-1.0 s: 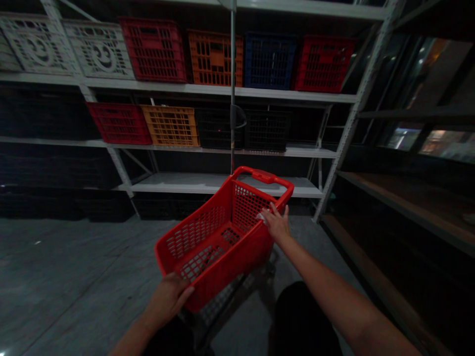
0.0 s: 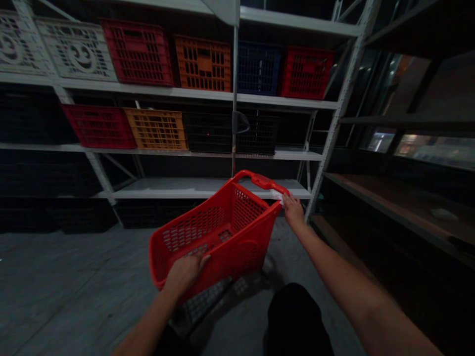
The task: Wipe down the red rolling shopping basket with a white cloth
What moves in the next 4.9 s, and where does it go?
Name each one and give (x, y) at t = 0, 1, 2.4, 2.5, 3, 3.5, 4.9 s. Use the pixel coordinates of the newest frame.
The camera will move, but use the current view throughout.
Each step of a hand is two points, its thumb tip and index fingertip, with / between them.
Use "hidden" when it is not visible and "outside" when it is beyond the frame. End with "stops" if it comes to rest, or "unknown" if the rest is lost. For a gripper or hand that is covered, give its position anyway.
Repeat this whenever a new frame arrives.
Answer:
red rolling shopping basket: (219, 237) (211, 242) (184, 245) (183, 246) (181, 245) (180, 245) (173, 247)
white cloth: (281, 199) (271, 214) (243, 226) (246, 224) (246, 209) (246, 208) (234, 200)
left hand: (207, 257)/(200, 261) (187, 263)/(180, 270) (232, 237)/(223, 227) (232, 236)/(220, 233) (230, 241)/(215, 240) (229, 242)/(216, 236) (225, 254)/(213, 246)
right hand: (285, 206)/(280, 197) (278, 225)/(274, 222) (257, 228)/(245, 229) (258, 222)/(247, 223) (253, 212)/(253, 217) (253, 212)/(248, 213) (237, 206)/(235, 207)

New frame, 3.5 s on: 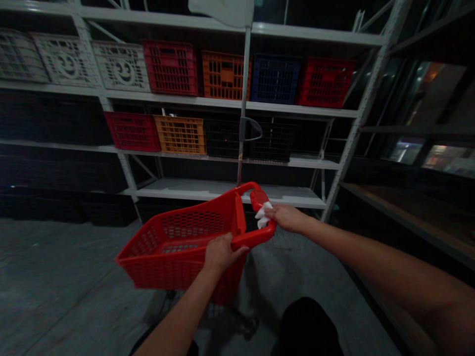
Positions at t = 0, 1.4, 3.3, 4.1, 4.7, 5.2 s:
red rolling shopping basket: (200, 245) (194, 246) (198, 242) (203, 240) (206, 231) (210, 228)
white cloth: (263, 214) (252, 205) (248, 217) (248, 223) (245, 208) (248, 207)
left hand: (247, 247)/(233, 239) (243, 258)/(230, 248) (234, 262)/(223, 247) (207, 268)/(203, 249) (232, 251)/(218, 240) (221, 245)/(210, 237)
right hand: (271, 218)/(266, 219) (255, 211)/(253, 211) (250, 224)/(251, 224) (261, 229)/(252, 223) (245, 210)/(246, 214) (243, 217)/(236, 213)

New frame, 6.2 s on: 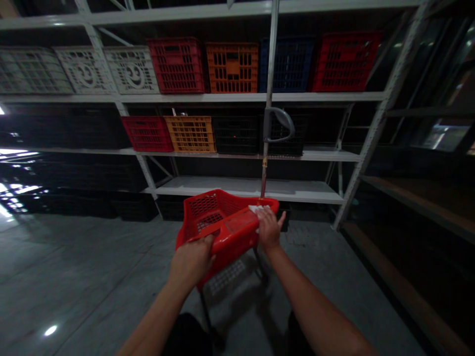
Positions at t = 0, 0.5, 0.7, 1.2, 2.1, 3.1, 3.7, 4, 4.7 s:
white cloth: (258, 210) (264, 226) (260, 228) (264, 207) (263, 215) (264, 220) (257, 219) (269, 221) hidden
left hand: (212, 254)/(212, 239) (209, 255)/(210, 240) (205, 255)/(207, 238) (197, 255)/(199, 237) (202, 232)/(193, 241) (204, 230)/(195, 244) (208, 227)/(198, 239) (208, 229)/(197, 243) (220, 235)/(208, 243)
right hand: (264, 216)/(256, 209) (250, 208)/(256, 215) (248, 205)/(253, 212) (278, 191)/(272, 200) (263, 212)/(264, 222) (272, 221)/(275, 224) (253, 214)/(252, 219) (276, 235)/(266, 224) unknown

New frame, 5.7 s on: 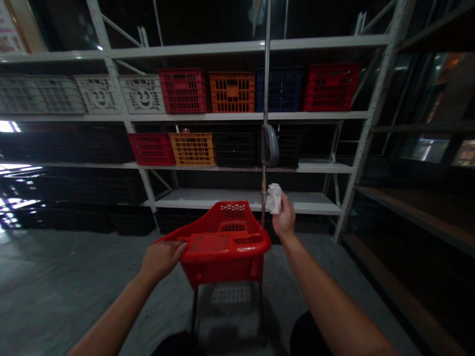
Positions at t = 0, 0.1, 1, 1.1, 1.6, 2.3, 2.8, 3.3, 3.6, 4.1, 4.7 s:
red rolling shopping basket: (223, 243) (223, 244) (222, 249) (221, 249) (220, 249) (218, 243) (225, 243) (234, 241) (235, 244) (232, 247) (227, 250)
white cloth: (274, 199) (268, 192) (250, 190) (249, 189) (249, 233) (243, 226) (236, 239) (241, 238) (252, 243) (237, 281) (232, 264)
left hand: (186, 244)/(184, 246) (185, 243)/(184, 246) (237, 263)/(233, 266) (236, 262)/(232, 265) (237, 263)/(232, 263) (229, 257)/(226, 259) (210, 259)/(214, 259) (202, 253)/(208, 256) (200, 253)/(206, 252) (201, 274)/(202, 260) (208, 272)/(202, 268)
right hand: (284, 198)/(274, 190) (276, 193)/(267, 187) (245, 191)/(243, 191) (244, 188)/(243, 188) (242, 234)/(243, 230) (237, 220)/(236, 215) (236, 245)/(232, 240) (246, 245)/(241, 235) (260, 246)/(255, 239) (247, 280)/(238, 281) (247, 262)/(231, 247)

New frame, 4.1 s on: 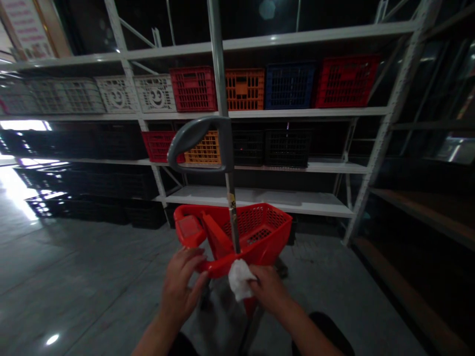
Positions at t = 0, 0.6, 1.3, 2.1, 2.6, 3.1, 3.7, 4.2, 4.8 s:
red rolling shopping basket: (237, 245) (232, 247) (228, 251) (221, 255) (211, 259) (217, 255) (229, 253) (231, 254) (227, 251)
white cloth: (241, 279) (237, 261) (219, 250) hidden hidden (186, 240) (232, 258) (193, 253) (288, 252)
left hand: (207, 270)/(208, 256) (213, 268)/(208, 263) (161, 262)/(165, 257) (171, 264)/(160, 267) (167, 272)/(156, 272) (170, 267)/(159, 268) (173, 256)/(163, 258) (173, 253)/(163, 255) (173, 251)/(164, 252)
right hand: (251, 279)/(242, 279) (252, 261)/(237, 244) (225, 268)/(217, 252) unknown

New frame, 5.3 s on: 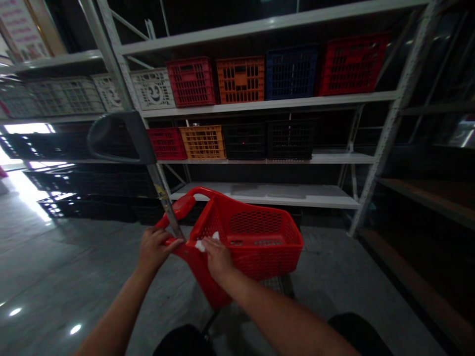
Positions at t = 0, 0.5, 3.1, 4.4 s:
red rolling shopping basket: (239, 239) (235, 240) (229, 244) (229, 244)
white cloth: (206, 242) (278, 246) (255, 311) (235, 309)
left hand: (183, 241)/(173, 241) (182, 238)/(173, 239) (258, 322)/(250, 327) (230, 301)/(232, 301)
right hand: (210, 250)/(199, 240) (289, 250)/(276, 243) (242, 208)/(245, 211) (242, 296)/(235, 296)

